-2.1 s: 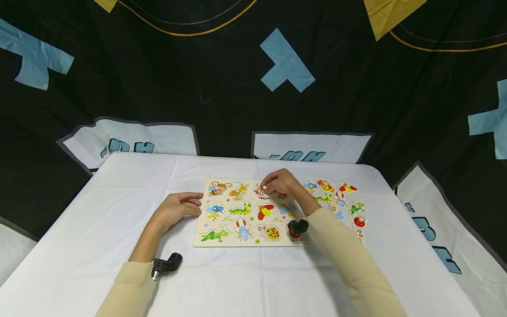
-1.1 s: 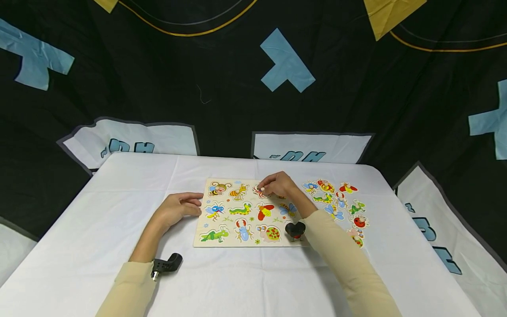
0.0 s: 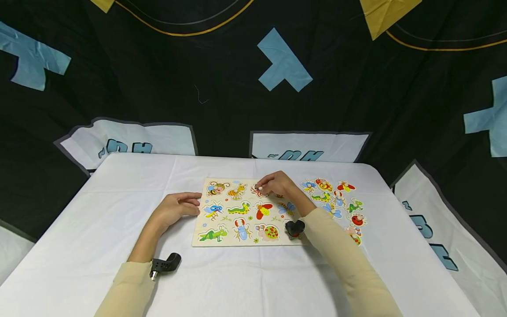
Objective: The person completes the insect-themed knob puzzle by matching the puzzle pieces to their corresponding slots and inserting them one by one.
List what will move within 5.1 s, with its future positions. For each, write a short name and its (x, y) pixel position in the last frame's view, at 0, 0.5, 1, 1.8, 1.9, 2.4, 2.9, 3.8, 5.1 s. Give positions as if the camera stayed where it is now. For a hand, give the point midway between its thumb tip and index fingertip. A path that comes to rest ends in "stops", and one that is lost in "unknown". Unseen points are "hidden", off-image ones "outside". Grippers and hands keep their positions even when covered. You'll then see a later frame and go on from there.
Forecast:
right hand: (253, 189) (253, 189) (253, 189) (253, 189) (255, 189) (268, 187) (287, 183) (318, 176) (315, 181)

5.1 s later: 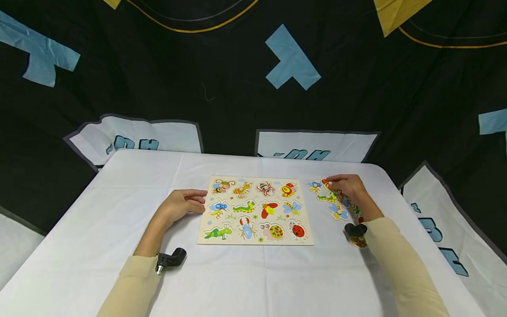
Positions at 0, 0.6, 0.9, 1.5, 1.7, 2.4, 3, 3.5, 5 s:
yellow and red bug puzzle piece: (327, 183) (327, 183) (327, 183) (327, 183) (327, 182) (326, 180) (320, 184) (312, 187) (287, 189)
right hand: (321, 181) (321, 182) (322, 182) (322, 181) (322, 179) (320, 177) (312, 182) (306, 184) (285, 187)

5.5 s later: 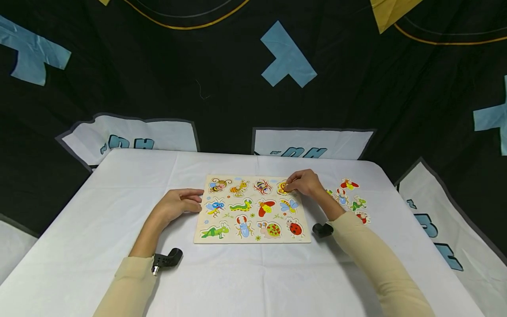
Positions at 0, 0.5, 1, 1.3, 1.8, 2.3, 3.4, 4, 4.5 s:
right hand: (280, 185) (279, 186) (278, 186) (278, 186) (278, 186) (279, 185) (303, 177) (303, 181) (304, 182)

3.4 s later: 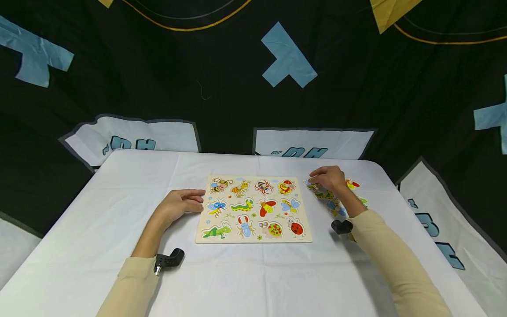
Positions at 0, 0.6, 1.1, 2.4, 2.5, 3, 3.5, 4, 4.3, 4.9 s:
blue dragonfly puzzle piece: (314, 186) (314, 186) (312, 184) (312, 184) (311, 184) (306, 181) (296, 183) (285, 185) (277, 185) (264, 187)
right hand: (304, 177) (304, 180) (305, 182) (305, 182) (305, 182) (301, 178) (291, 180) (281, 183) (273, 184) (260, 187)

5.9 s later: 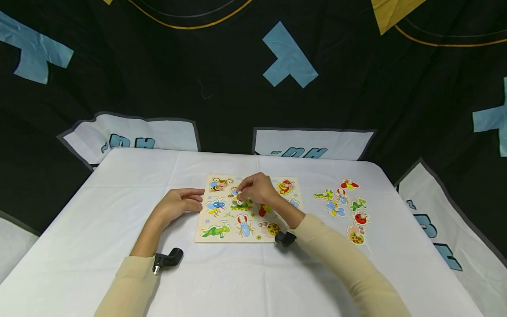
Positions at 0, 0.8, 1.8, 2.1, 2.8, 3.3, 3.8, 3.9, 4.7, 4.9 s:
blue dragonfly puzzle piece: (236, 195) (219, 203) (212, 207) stops
right hand: (232, 195) (216, 202) (208, 206) (208, 207) (208, 207) (208, 207) (213, 206) (215, 205) (246, 193) (256, 190)

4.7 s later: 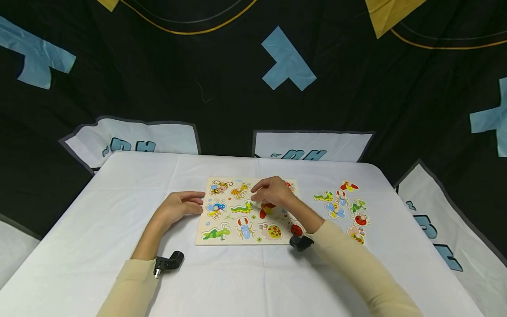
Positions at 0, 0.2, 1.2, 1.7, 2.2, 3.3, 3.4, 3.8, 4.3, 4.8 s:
right hand: (246, 195) (256, 192) (298, 185) (311, 186) (314, 191) stops

